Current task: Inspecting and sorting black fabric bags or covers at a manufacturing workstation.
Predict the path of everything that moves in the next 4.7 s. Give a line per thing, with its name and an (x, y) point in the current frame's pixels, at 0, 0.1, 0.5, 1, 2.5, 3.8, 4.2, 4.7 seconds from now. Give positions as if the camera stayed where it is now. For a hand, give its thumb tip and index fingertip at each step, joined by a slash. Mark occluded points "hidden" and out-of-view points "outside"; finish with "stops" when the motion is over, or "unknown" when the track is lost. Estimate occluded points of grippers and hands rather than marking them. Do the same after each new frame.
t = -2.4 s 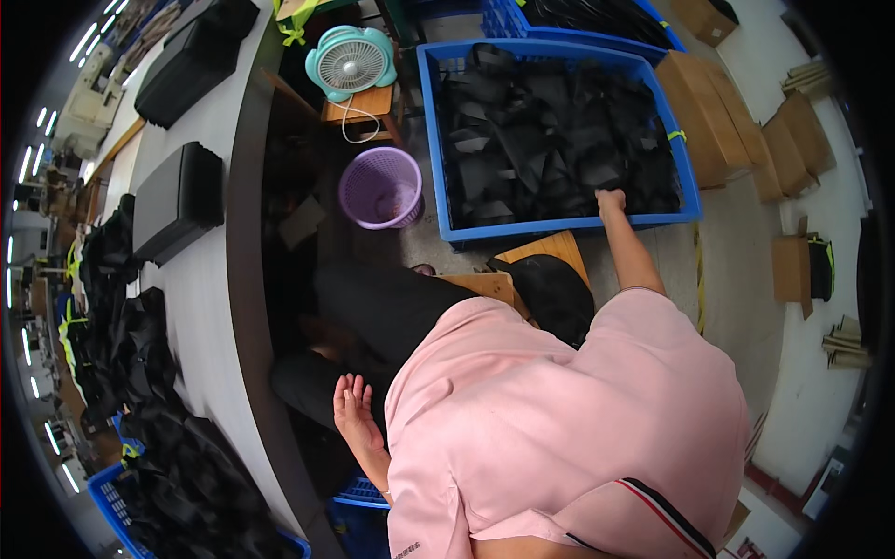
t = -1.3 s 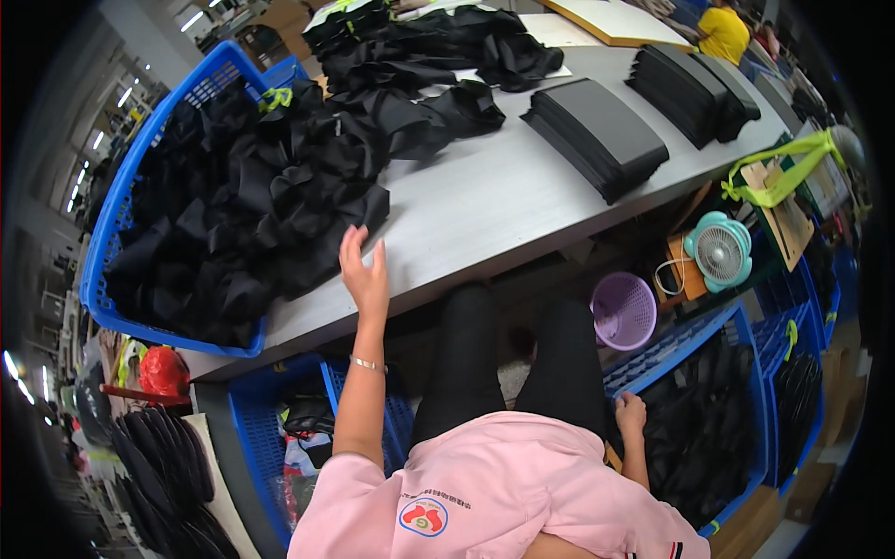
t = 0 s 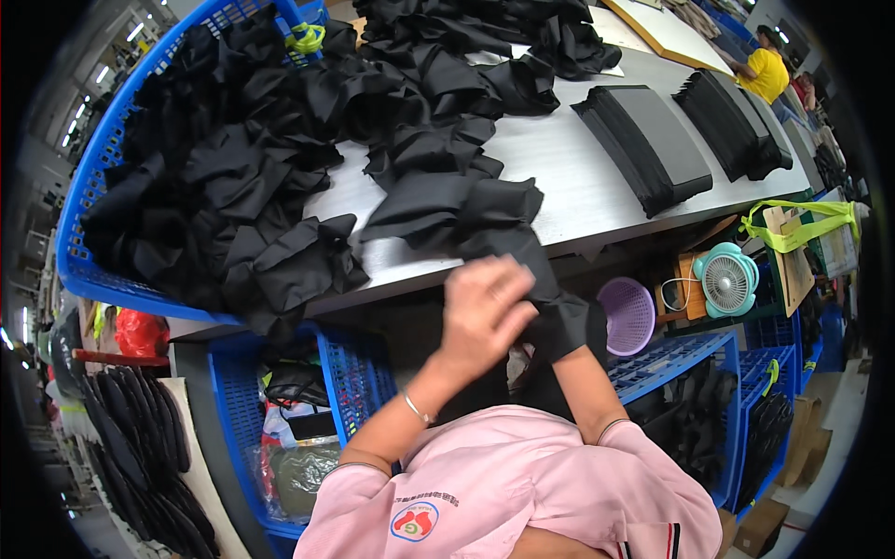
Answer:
black fabric bag with strap loop: (529, 266) (531, 267) (527, 267) (535, 292) (523, 323) (470, 345) (480, 362) (479, 365)
black fabric bag with strap loop: (417, 210) (431, 209) (394, 171) (392, 199) stops
crumpled black fabric bag: (434, 148) (434, 148) (418, 134) (420, 153) stops
left hand: (527, 309)/(525, 282) (465, 250)/(444, 203) (368, 178)/(355, 166) (488, 273)/(472, 232) (534, 269)/(535, 282) (468, 245)/(473, 232) (490, 265)/(499, 253) (506, 282)/(515, 271)
right hand: (491, 283)/(484, 273) (498, 280)/(492, 269) (512, 282)/(506, 272) (512, 303)/(509, 292) (564, 332)/(600, 288) (543, 319)/(546, 298) (524, 319)/(535, 293) (531, 322)/(534, 299)

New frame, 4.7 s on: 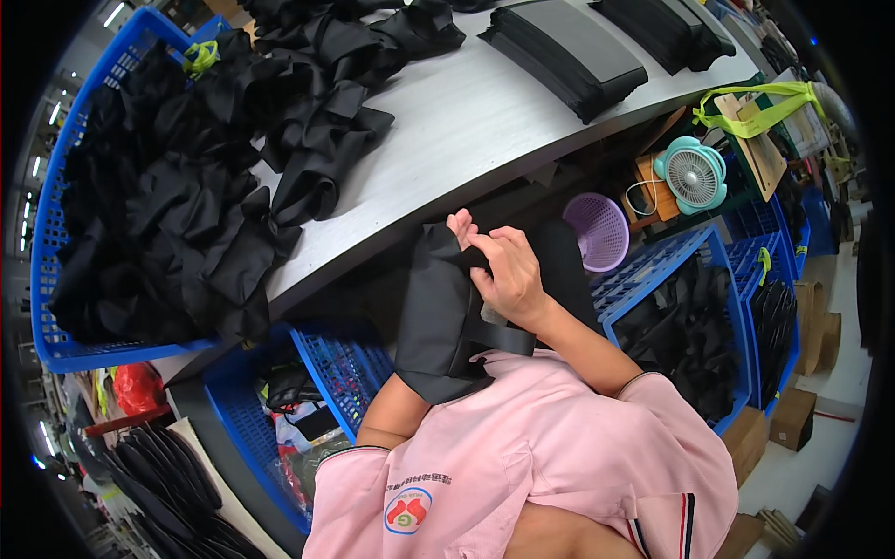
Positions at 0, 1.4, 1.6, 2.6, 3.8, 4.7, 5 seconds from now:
black fabric bag with strap loop: (445, 314) (457, 295) (436, 301) (479, 107) (500, 104) (457, 108) (460, 100)
left hand: (451, 223)/(461, 211) (462, 273)/(464, 268) (449, 275)/(465, 272) (440, 140)/(438, 127) (447, 158)/(444, 138) (406, 154)/(393, 120) (427, 161)/(396, 134)
right hand: (484, 257)/(477, 231) (520, 273)/(511, 253) (547, 301)/(531, 281) (522, 145)/(513, 137) (469, 131)/(464, 137) (537, 103)/(546, 95) (575, 66)/(587, 60)

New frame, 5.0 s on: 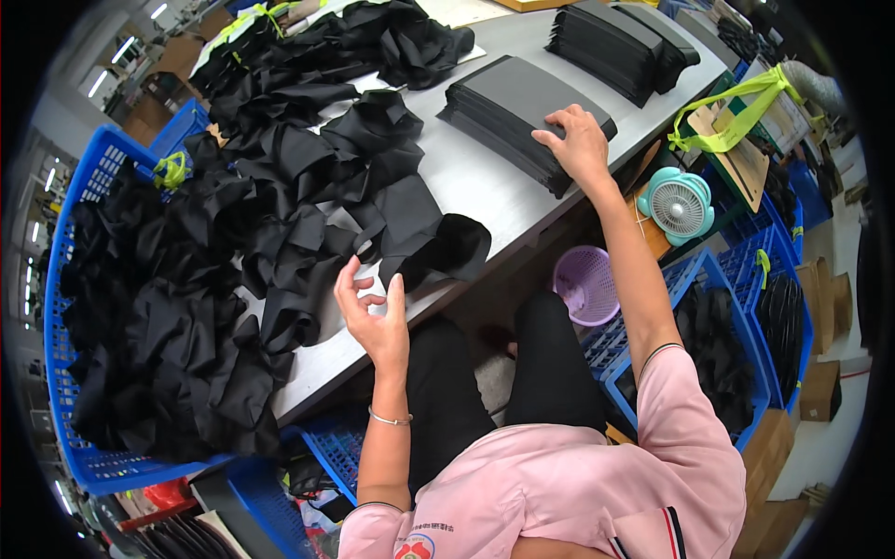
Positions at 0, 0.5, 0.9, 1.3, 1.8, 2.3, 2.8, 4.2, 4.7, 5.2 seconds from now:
black fabric bag with strap loop: (420, 231) (420, 231) (420, 231) (420, 231) (420, 231) (433, 244) (490, 273) (420, 250) (418, 251) (426, 264)
flat dark grey insert panel: (534, 94) (548, 82) (451, 289) (435, 348) (504, 333) (484, 274) hidden hidden hidden hidden
left hand: (398, 282)/(362, 259) (465, 297)/(444, 271) (469, 346)/(481, 274) (463, 357)/(467, 330) (429, 316)/(415, 303) (478, 321)/(495, 301) (501, 372)/(460, 327) (437, 330)/(443, 315) (470, 333)/(475, 325) (421, 325)/(430, 317)
right hand: (537, 134)/(550, 123) (577, 128)/(584, 128) (513, 360)/(519, 355) (508, 384)/(521, 370) (540, 370)/(531, 345) (488, 313)/(488, 296) (516, 278)/(496, 270) (458, 308)/(446, 284) (445, 321)/(446, 300) (444, 329)/(440, 293)

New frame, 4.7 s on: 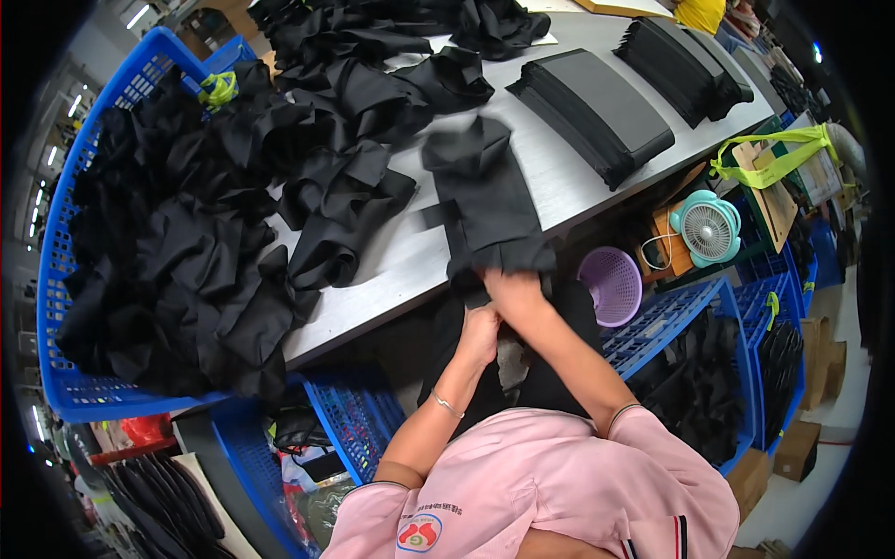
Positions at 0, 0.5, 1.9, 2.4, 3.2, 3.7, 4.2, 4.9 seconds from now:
black fabric bag with strap loop: (485, 207) (498, 220) (500, 253) (504, 259) (490, 265) (471, 311) (494, 330) (463, 334)
left hand: (507, 303)/(513, 296) (471, 281)/(480, 275) (478, 214)/(438, 176) (482, 220)/(444, 177) (435, 231)/(409, 199) (429, 316)/(442, 317) (456, 324)/(473, 318) (437, 326)/(458, 315)
right hand: (484, 287)/(489, 266) (482, 295)/(485, 258) (556, 281)/(559, 257) (563, 289)/(572, 270) (540, 274)/(527, 266) (523, 336)/(518, 346) (528, 345)/(518, 332) (525, 350)/(532, 347)

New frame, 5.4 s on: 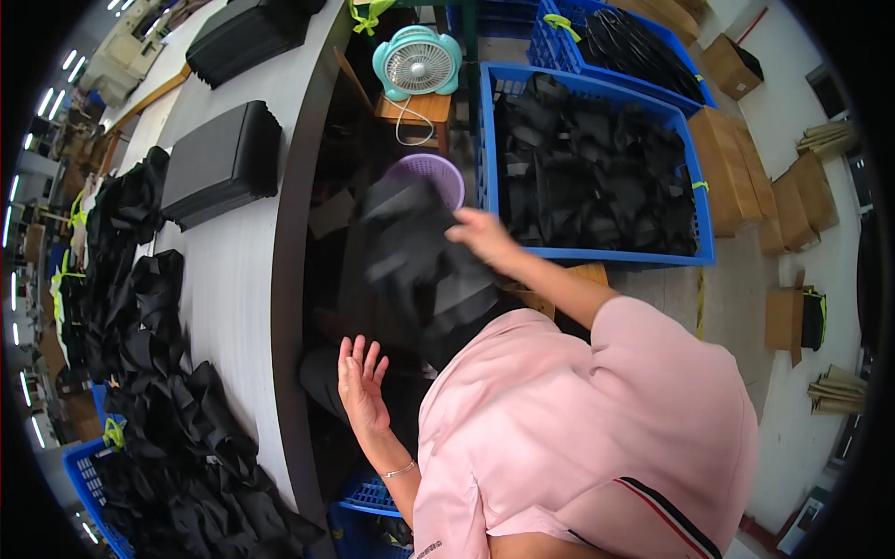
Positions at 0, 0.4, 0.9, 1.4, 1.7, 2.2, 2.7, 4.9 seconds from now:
black fabric bag with strap loop: (420, 259) (583, 138) hidden hidden hidden hidden hidden hidden
black fabric bag with strap loop: (222, 443) (222, 443) (222, 443) (232, 380) (235, 375) (233, 362) (249, 320) (346, 374)
left hand: (344, 360)/(346, 340) (344, 374)/(347, 362) (246, 465)/(223, 462) (257, 414)/(252, 410) (254, 408)/(250, 405) (286, 395)/(260, 374) (289, 341)/(279, 341) (300, 370)/(314, 371)
right hand: (453, 235)/(463, 233) (618, 90)/(635, 88) (400, 276)/(385, 273) (290, 402)/(275, 405) (287, 384)/(274, 387) (289, 367)/(278, 367) (320, 354)/(311, 355) (337, 337)/(323, 328)

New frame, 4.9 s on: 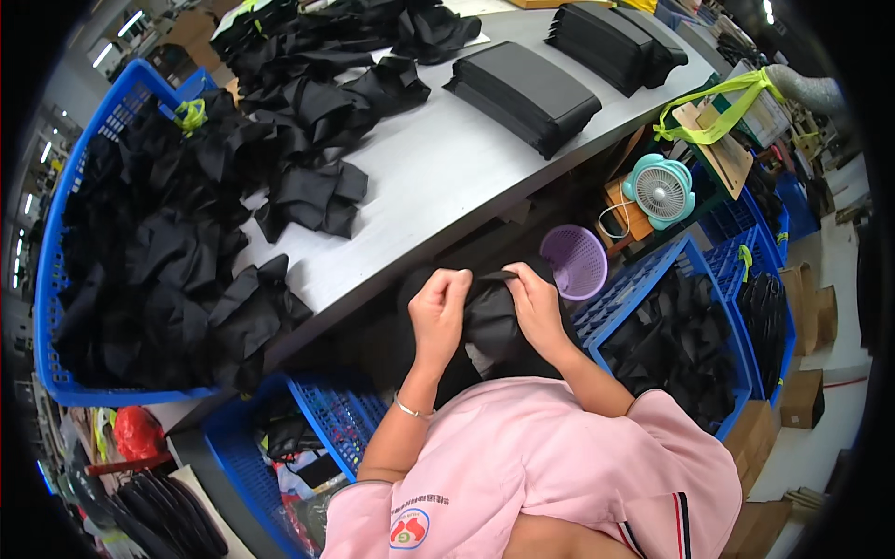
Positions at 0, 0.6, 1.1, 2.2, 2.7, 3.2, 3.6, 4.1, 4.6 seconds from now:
black fabric bag with strap loop: (492, 310) (511, 371) (442, 320) (407, 331) (452, 322) (429, 308) (424, 281) (432, 169) (466, 156)
left hand: (465, 270)/(467, 282) (488, 357)/(504, 351) (448, 220)/(468, 216) (391, 254)/(391, 234) (434, 271)/(437, 254) (434, 273)/(440, 258) (390, 285)/(402, 272) (389, 232)/(379, 216) (425, 194)/(423, 185)
right hand: (507, 282)/(505, 267) (439, 336)/(438, 340) (450, 360)/(452, 368) (489, 283)/(476, 284) (493, 220)/(480, 217) (479, 276)/(486, 242) (513, 280)/(518, 276) (502, 157)/(498, 155) (450, 194)/(449, 191)

